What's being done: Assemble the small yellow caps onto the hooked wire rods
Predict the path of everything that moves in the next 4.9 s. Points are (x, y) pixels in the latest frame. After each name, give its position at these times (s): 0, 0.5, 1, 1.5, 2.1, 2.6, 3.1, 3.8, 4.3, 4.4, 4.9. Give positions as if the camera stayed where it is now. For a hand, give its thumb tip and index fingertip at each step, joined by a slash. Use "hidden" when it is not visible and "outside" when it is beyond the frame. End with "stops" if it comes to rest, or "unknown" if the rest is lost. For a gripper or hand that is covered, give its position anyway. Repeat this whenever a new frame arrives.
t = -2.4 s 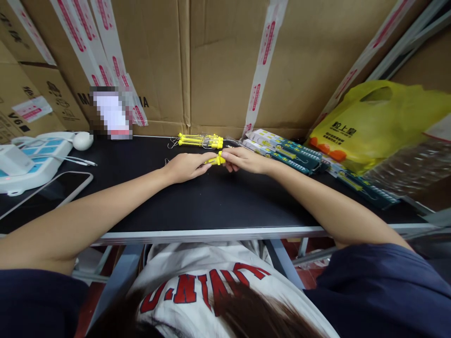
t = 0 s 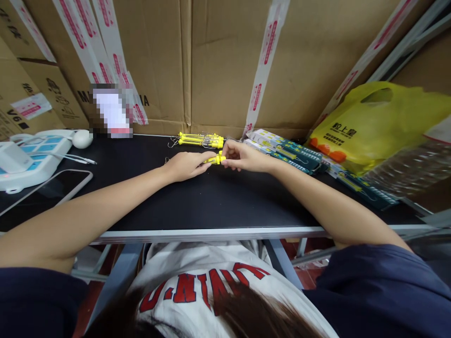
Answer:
left hand: (208, 165)/(214, 156) (208, 165)/(214, 156) (208, 165)/(214, 157) (208, 165)/(214, 156) (208, 165)/(213, 155) (208, 165)/(214, 156) (208, 165)/(210, 160) (206, 161)/(214, 156) (206, 154)/(210, 146) stops
right hand: (220, 165)/(225, 160) (220, 157)/(226, 167) (219, 165)/(225, 158) (220, 164)/(226, 160) (228, 165)/(226, 162) (228, 163)/(223, 161) (218, 168)/(215, 155) (216, 165)/(219, 154) (212, 158)/(215, 158) (210, 160)/(212, 164) (214, 164)/(213, 168)

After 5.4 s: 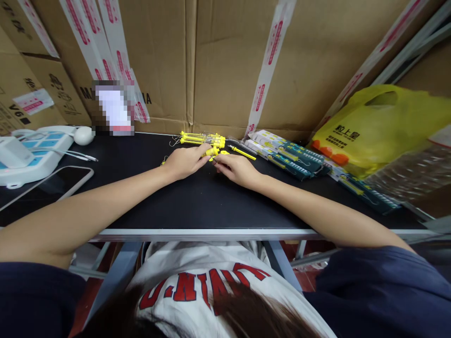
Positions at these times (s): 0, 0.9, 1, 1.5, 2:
left hand: (207, 158)/(207, 150) (214, 161)/(207, 162) stops
right hand: (216, 167)/(214, 168) (219, 157)/(218, 155) (219, 156)/(218, 156) (217, 153)/(214, 154) (216, 152)/(215, 154)

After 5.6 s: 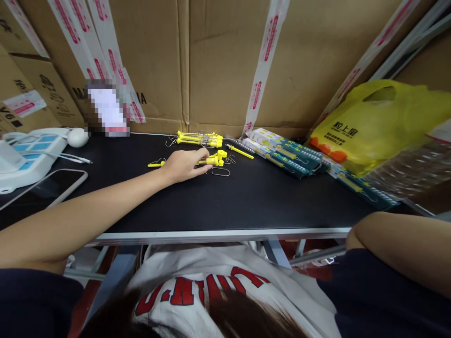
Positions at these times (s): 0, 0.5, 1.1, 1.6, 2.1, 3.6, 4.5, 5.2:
yellow rod with metal wire: (185, 163) (184, 163) (190, 165) (191, 162) (189, 164) (186, 163) (196, 162) (197, 162)
left hand: (209, 166)/(204, 159) (209, 166)/(204, 160) (211, 171)/(210, 164) (199, 166)/(198, 161) (201, 167)/(202, 161) (201, 168)/(202, 161) (181, 135)/(185, 148) (200, 163)/(198, 156)

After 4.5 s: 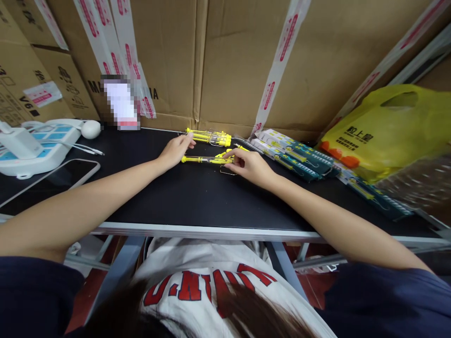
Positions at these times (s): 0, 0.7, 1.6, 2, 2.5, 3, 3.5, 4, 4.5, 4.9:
yellow rod with metal wire: (206, 160) (207, 160) (205, 152) (205, 155) (206, 156) (208, 157) (210, 156) (209, 152) stops
clear plastic sleeve: hidden hidden hidden hidden hidden hidden (237, 152) (234, 148) (237, 146) (252, 129)
left hand: (193, 132)/(194, 145) (210, 160)/(208, 153) (204, 156)/(204, 153) (204, 158)/(205, 155) (205, 159)/(205, 155) (206, 161)/(207, 157) (205, 153)/(209, 153) (204, 155)/(210, 153) (205, 158)/(209, 152) (207, 155)/(207, 156)
right hand: (226, 166)/(224, 160) (226, 166)/(227, 158) (236, 155)/(238, 151) (236, 157)/(237, 158) (235, 161)/(234, 160) (229, 164)/(230, 153) (231, 155)/(231, 152) (236, 148)/(237, 145) (238, 150)/(237, 141) (255, 129)/(250, 129)

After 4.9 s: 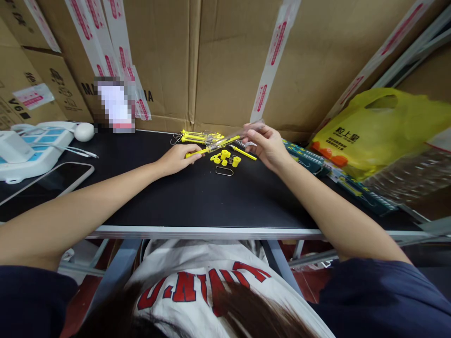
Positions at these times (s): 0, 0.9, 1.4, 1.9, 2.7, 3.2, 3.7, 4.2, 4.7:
yellow rod with metal wire: (202, 152) (201, 151) (200, 152) (201, 154) (202, 164) stops
left hand: (201, 156)/(203, 157) (201, 154)/(200, 158) (202, 156)/(202, 158) (204, 157)/(204, 159) (214, 167)/(214, 164) (213, 162)/(210, 167) (214, 166)/(213, 168) stops
right hand: (247, 131)/(243, 131) (249, 145)/(250, 136) (244, 154)/(243, 151) (243, 143)/(242, 147) (220, 162)/(220, 167) (221, 163)/(218, 159) (220, 166)/(221, 165) (219, 165)/(224, 169) (217, 169)/(223, 171)

